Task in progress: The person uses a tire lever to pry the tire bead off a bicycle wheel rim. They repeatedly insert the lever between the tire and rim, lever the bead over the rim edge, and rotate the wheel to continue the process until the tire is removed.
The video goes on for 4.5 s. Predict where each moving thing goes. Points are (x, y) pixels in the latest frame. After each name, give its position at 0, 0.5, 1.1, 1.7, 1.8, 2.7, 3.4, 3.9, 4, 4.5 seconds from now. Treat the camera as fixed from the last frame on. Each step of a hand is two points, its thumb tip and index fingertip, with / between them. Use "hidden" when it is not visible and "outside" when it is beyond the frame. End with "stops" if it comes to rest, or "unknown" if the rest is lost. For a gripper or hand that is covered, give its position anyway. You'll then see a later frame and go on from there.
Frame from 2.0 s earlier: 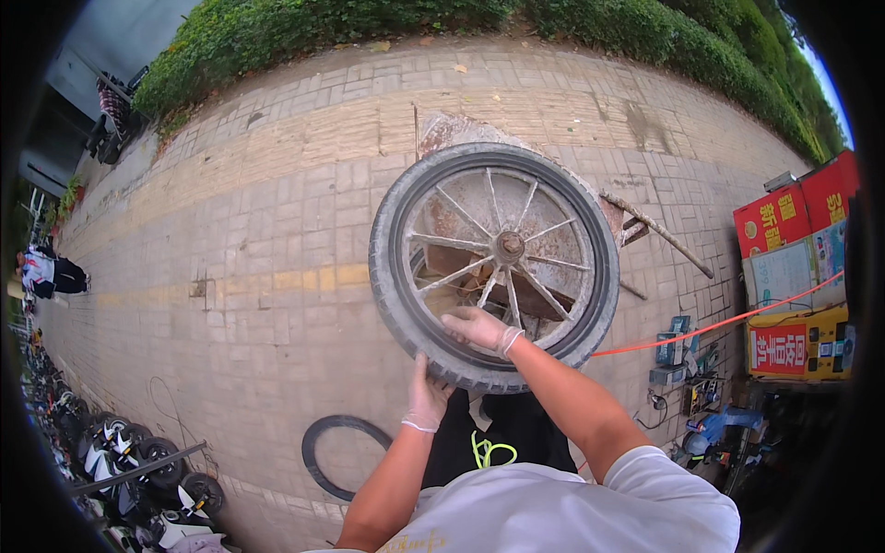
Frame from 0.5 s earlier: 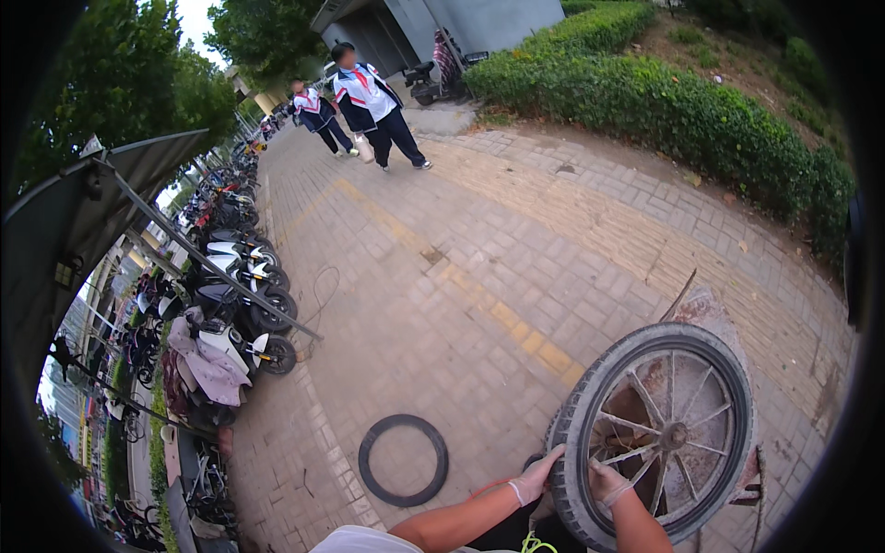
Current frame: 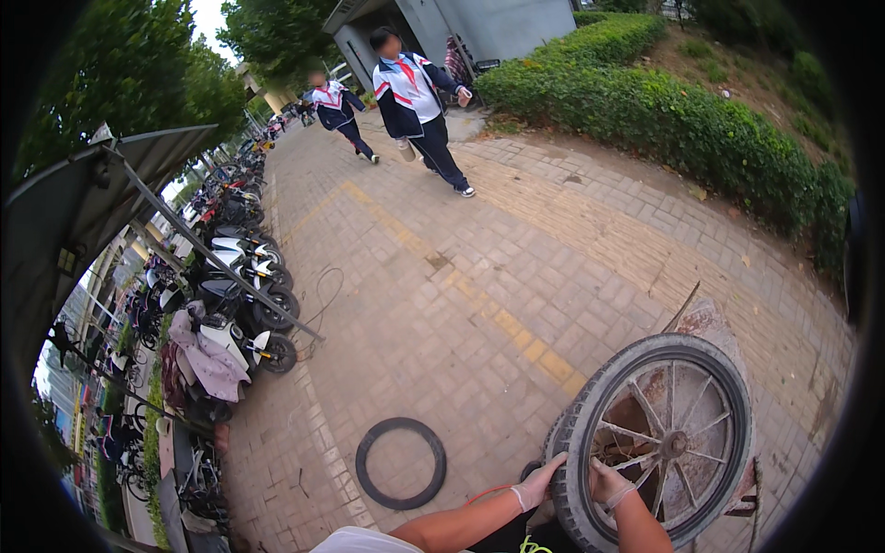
left hand: (568, 452)/(576, 463) (567, 450)/(575, 465) (566, 461)/(574, 471) (570, 458)/(576, 469) (570, 457)/(576, 468) (563, 469)/(574, 480) (564, 464)/(572, 475) (564, 477)/(578, 483) (567, 476)/(581, 482) (569, 466)/(577, 478)
right hand: (592, 460)/(570, 460) (584, 483)/(567, 482) (582, 469)/(567, 470) (587, 478)/(571, 477) (585, 482)/(569, 481) (577, 471)/(564, 472) (576, 487)/(566, 484) (575, 475)/(565, 475) (579, 474)/(567, 474) (583, 493)/(572, 494)

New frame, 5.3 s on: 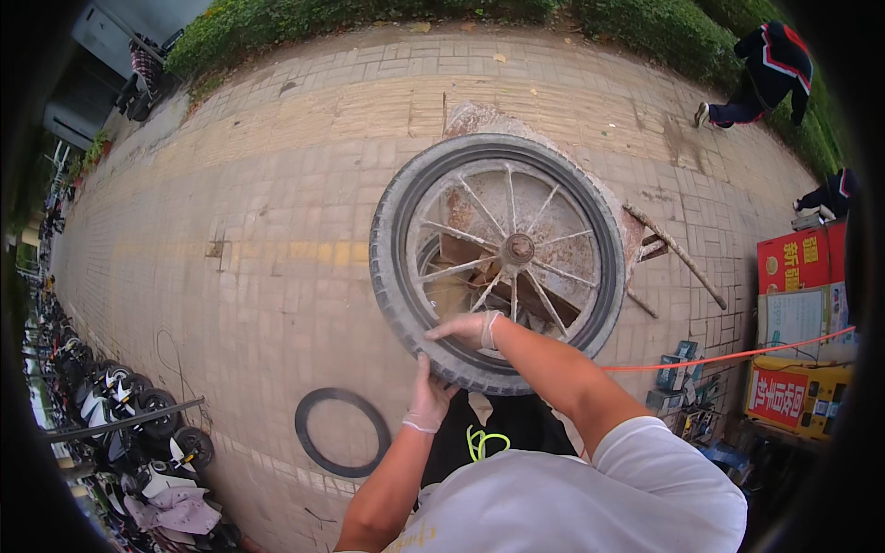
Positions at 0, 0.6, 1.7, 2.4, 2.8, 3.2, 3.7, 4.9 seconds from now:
left hand: (418, 354)/(438, 351) (403, 353)/(425, 350) (443, 348)/(464, 347) unknown
right hand: (426, 339)/(417, 344) (433, 361)/(424, 361) (434, 321)/(418, 324) (450, 328)/(438, 338) (436, 320)/(426, 330) (448, 330)/(441, 343) (457, 345)/(449, 349) (458, 333)/(449, 344)

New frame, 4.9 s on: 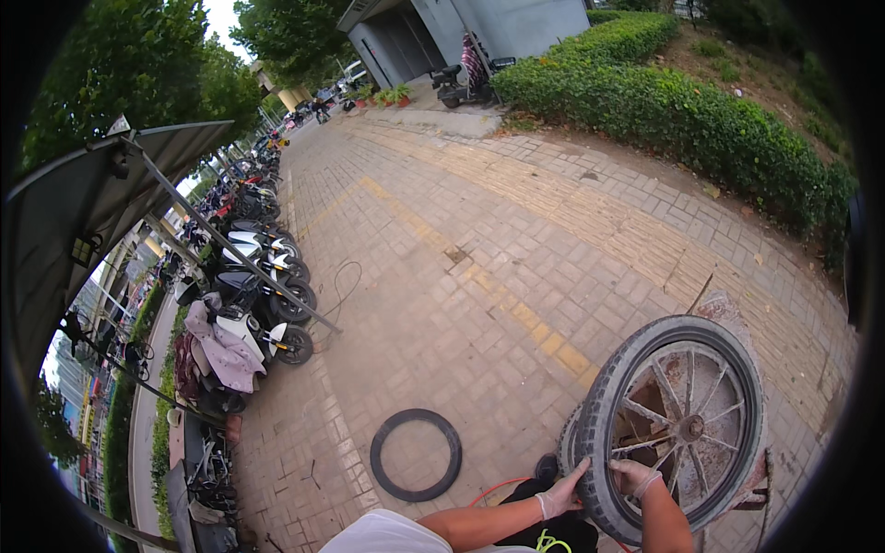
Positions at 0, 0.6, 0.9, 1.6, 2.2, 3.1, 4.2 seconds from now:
right hand: (610, 463)/(592, 467) (607, 475)/(593, 480) (603, 473)/(593, 478) (619, 433)/(597, 429) (612, 458)/(591, 464) (606, 465)/(590, 471) (606, 465)/(593, 474)

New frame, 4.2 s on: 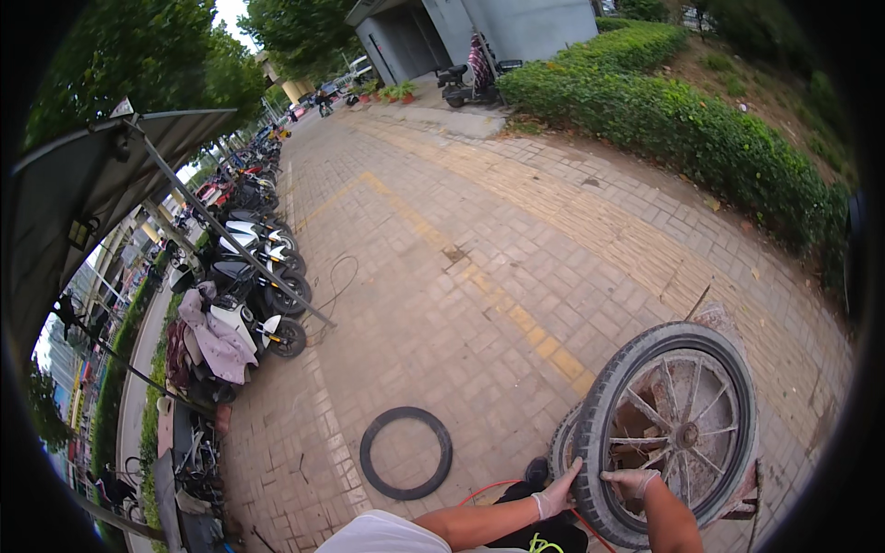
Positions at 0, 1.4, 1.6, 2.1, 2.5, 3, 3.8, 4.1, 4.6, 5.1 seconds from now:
right hand: (599, 471)/(586, 479) (591, 465)/(582, 468) (601, 444)/(585, 448) (605, 455)/(584, 466) (599, 460)/(582, 471) (597, 452)/(585, 458) (607, 467)/(588, 478) (613, 439)/(589, 442) (599, 480)/(586, 491) (597, 471)/(585, 471)

